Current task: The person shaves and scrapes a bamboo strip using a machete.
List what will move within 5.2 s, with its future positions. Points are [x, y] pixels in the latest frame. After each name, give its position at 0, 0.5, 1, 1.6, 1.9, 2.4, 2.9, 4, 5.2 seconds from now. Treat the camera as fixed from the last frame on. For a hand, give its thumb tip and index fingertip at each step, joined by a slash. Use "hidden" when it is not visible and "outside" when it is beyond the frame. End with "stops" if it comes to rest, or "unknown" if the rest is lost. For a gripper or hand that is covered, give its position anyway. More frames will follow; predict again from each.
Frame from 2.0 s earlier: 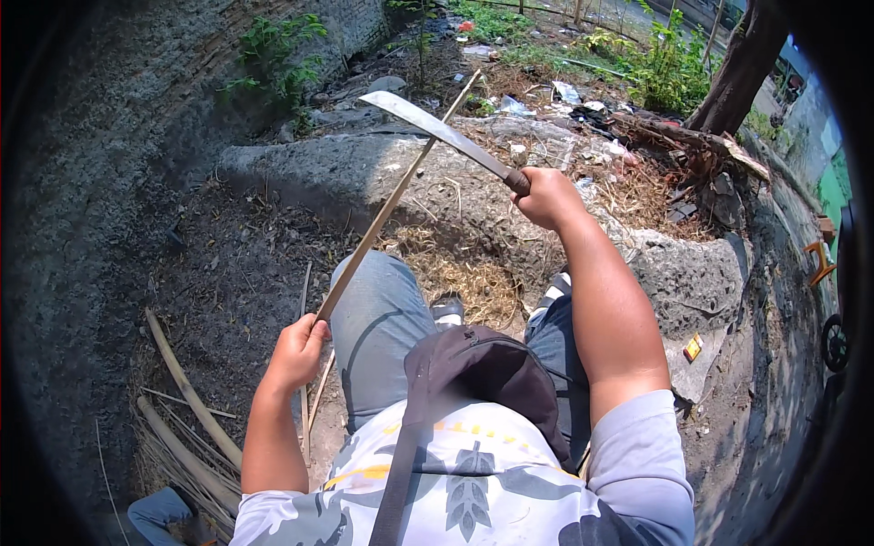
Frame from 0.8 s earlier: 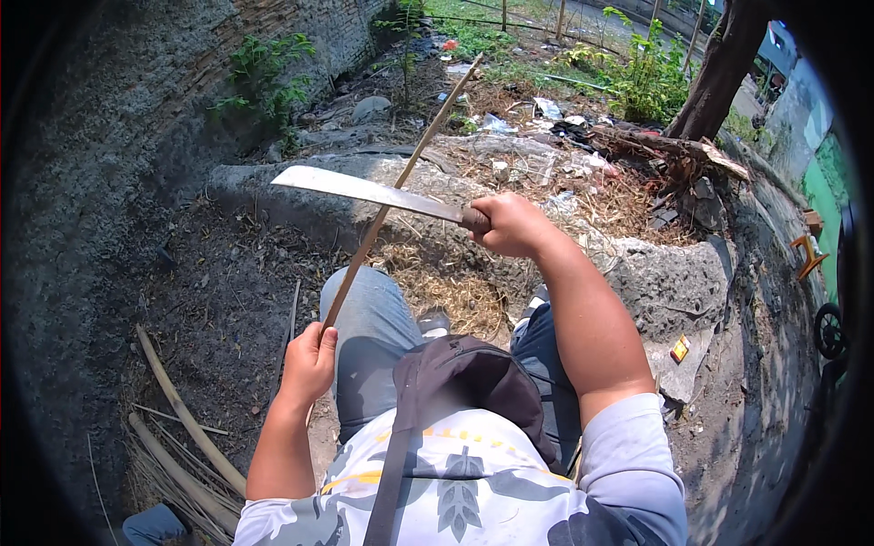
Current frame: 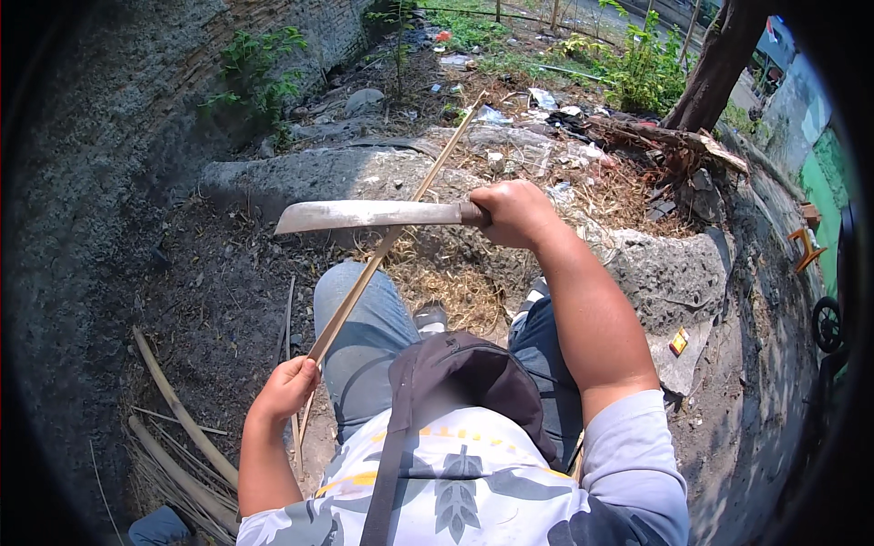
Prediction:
machete with dark handle: [399, 213] [592, 141] [542, 87] [378, 209] [433, 145] [466, 129] [386, 180] [459, 100] [385, 180]
long bamboo strip: [380, 255] [321, 230] [362, 202] [380, 229] [386, 256] [392, 259] [382, 234] [378, 207] [385, 217]
left hand: [313, 359]/[317, 382] [255, 382]/[260, 404] [330, 284]/[333, 309] [368, 263]/[371, 293] [341, 329]/[342, 357] [335, 346]/[337, 374] [329, 341]/[330, 368] [325, 311]/[328, 331] [352, 283]/[352, 296]
right hand: [486, 221]/[486, 212] [569, 182]/[572, 187] [530, 157]/[539, 163] [468, 208]/[469, 203] [507, 181]/[508, 176] [520, 192]/[517, 184] [483, 207]/[483, 198] [500, 175]/[515, 174] [480, 212]/[471, 202]

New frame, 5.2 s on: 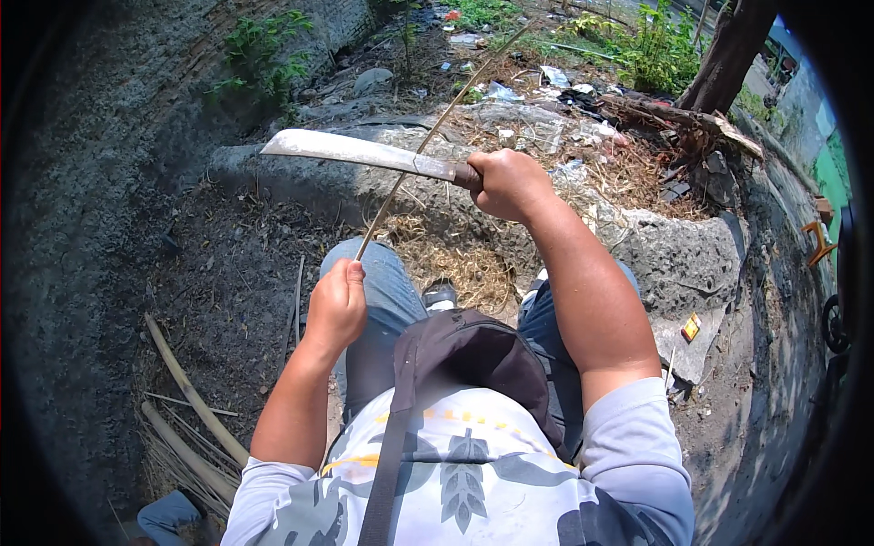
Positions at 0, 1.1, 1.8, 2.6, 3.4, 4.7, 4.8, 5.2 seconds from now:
machete with dark handle: [391, 158] [502, 104] [498, 107] [428, 131] [401, 165] [493, 99] [475, 107] [406, 172]
long bamboo strip: [391, 195] [375, 209] [384, 215] [386, 212] [385, 210] [376, 215] [372, 218] [380, 223]
left hand: [356, 262]/[357, 276] [330, 291]/[332, 301] [331, 309]/[327, 312] [348, 294]/[348, 302] [348, 290]/[354, 298] [316, 322]/[323, 326] [323, 314]/[329, 318] [336, 312]/[348, 320]
right hand: [488, 191]/[478, 180] [537, 166]/[537, 161] [535, 172]/[534, 167] [477, 190]/[492, 179] [480, 202]/[482, 191] [520, 168]/[528, 167] [508, 174]/[518, 170] [487, 206]/[484, 195]

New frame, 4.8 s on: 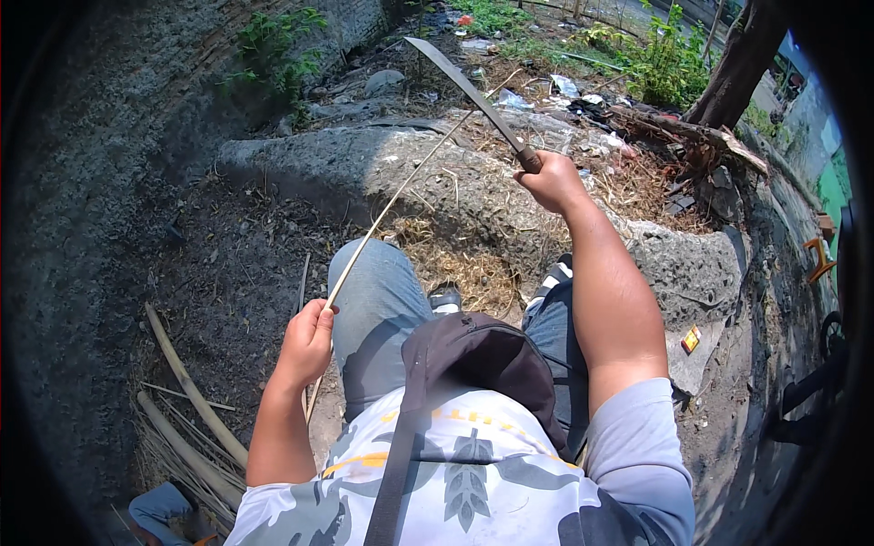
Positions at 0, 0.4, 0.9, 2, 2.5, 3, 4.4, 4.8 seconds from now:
machete with dark handle: [488, 109] [417, 171] [390, 211] [382, 224] [395, 206] [411, 180] [427, 143] [388, 210]
long bamboo strip: [382, 216] [390, 221] [395, 214] [386, 206] [393, 215] [392, 223] [381, 212] [374, 198]
left hand: [330, 310]/[335, 314] [343, 308]/[354, 317] [347, 298]/[361, 312] [339, 304]/[346, 314] [345, 309]/[352, 317] [339, 326]/[348, 335] [325, 309]/[340, 326] [338, 301]/[342, 320]
right hand: [518, 177]/[527, 174] [496, 208]/[494, 197] [476, 211]/[474, 202] [475, 230]/[468, 217] [488, 218]/[483, 207] [490, 211]/[488, 198] [512, 184]/[513, 176] [474, 213]/[477, 203]

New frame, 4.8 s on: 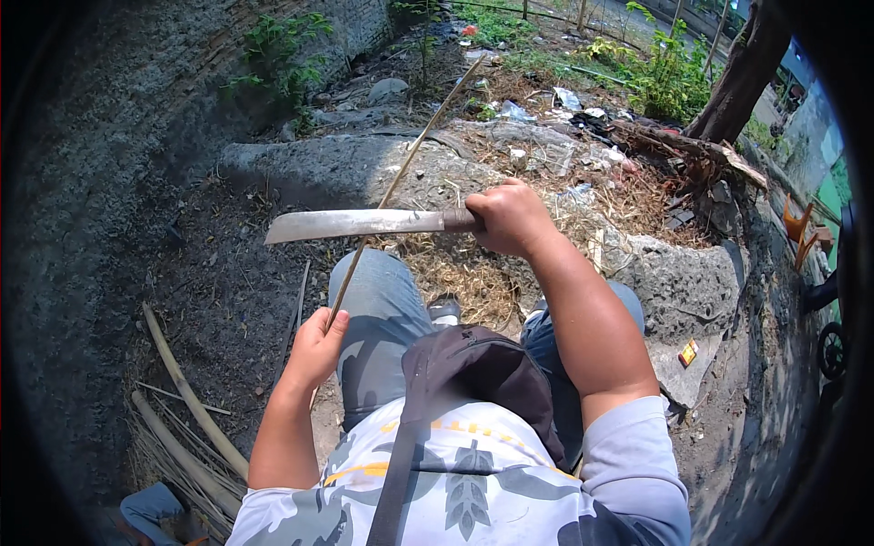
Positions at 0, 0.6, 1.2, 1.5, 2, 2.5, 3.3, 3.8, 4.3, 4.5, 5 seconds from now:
machete with dark handle: [392, 221] [428, 163] [449, 148] [411, 189] [458, 144] [526, 108] [515, 76] [408, 110] [429, 118] [439, 116] [466, 113]
long bamboo strip: [378, 209] [374, 214] [370, 229] [366, 225] [370, 236] [333, 202] [120, 325] [284, 249] [305, 254] [311, 251] [341, 235]
left hand: [340, 311]/[342, 330] [319, 318]/[323, 339] [302, 343]/[314, 365] [307, 338]/[317, 360] [293, 357]/[298, 379] [279, 340]/[298, 370] [151, 238]/[165, 212] [289, 222]/[303, 194] [327, 220]/[340, 187] [322, 221]/[338, 189] [328, 218]/[359, 205]
right hand: [478, 227]/[481, 217] [509, 206]/[509, 197] [521, 200]/[518, 192] [502, 216]/[500, 206] [534, 190]/[533, 182] [568, 179]/[570, 171] [519, 159]/[528, 167] [440, 208]/[440, 205] [438, 197]/[432, 197] [444, 191]/[435, 190] [457, 180]/[448, 180]

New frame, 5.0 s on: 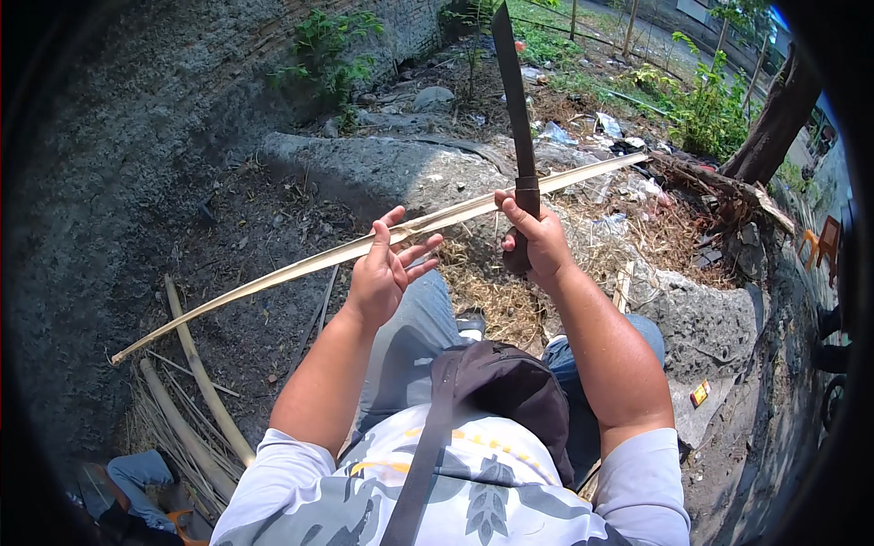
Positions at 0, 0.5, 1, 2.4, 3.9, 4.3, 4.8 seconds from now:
machete with dark handle: [520, 134] [547, 137] [543, 134] [423, 226] [432, 210] [445, 200] [427, 227]
long bamboo strip: [385, 238] [399, 210] [437, 229] [433, 185] [459, 185] [460, 188] [450, 207]
left hand: [375, 219]/[405, 211] [311, 293]/[283, 255] [315, 273]/[292, 226] [366, 287]/[366, 309] [409, 268]/[415, 294] [401, 270]/[401, 298] [404, 279]/[405, 306]
right hand: [506, 199]/[495, 197] [526, 188]/[522, 194] [524, 194]/[522, 200] [511, 255]/[514, 241] [524, 231]/[532, 224] [536, 224]/[541, 219] [518, 237]/[522, 231]

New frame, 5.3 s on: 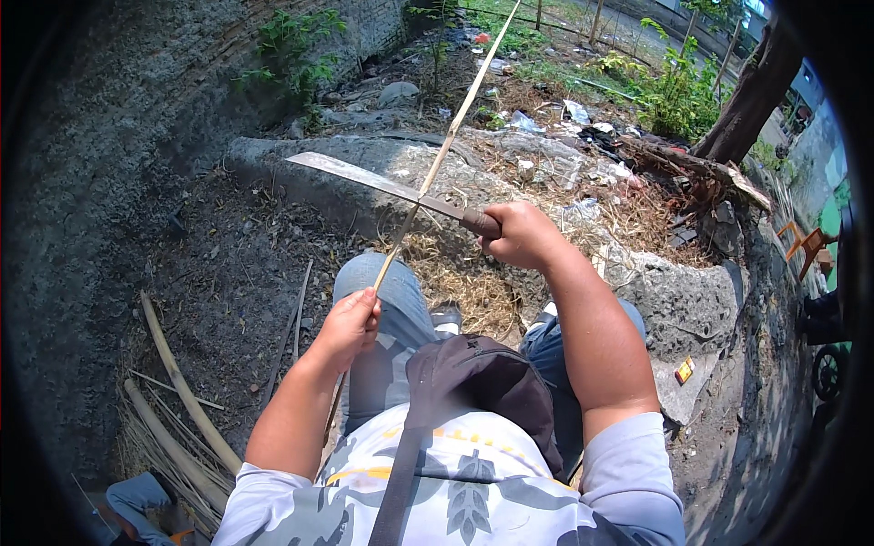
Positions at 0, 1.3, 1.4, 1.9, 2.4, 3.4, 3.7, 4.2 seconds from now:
machete with dark handle: [408, 194] [387, 243] [421, 185] [409, 209] [428, 186] [401, 230] [403, 221] [397, 210]
long bamboo strip: [421, 199] [410, 206] [419, 207] [414, 211] [417, 208] [402, 216] [410, 204] [408, 213]
left hand: [370, 286]/[375, 312] [365, 289]/[370, 315] [358, 296]/[362, 321] [364, 308]/[366, 331] [350, 317]/[351, 340] [354, 300]/[360, 319] [358, 294]/[362, 313] [362, 291]/[368, 313]
right hand: [488, 243]/[490, 232] [480, 232]/[482, 228] [506, 211]/[508, 207] [491, 236]/[493, 225] [509, 212]/[512, 208] [475, 246]/[479, 232] [484, 237]/[488, 225] [482, 225]/[488, 220]

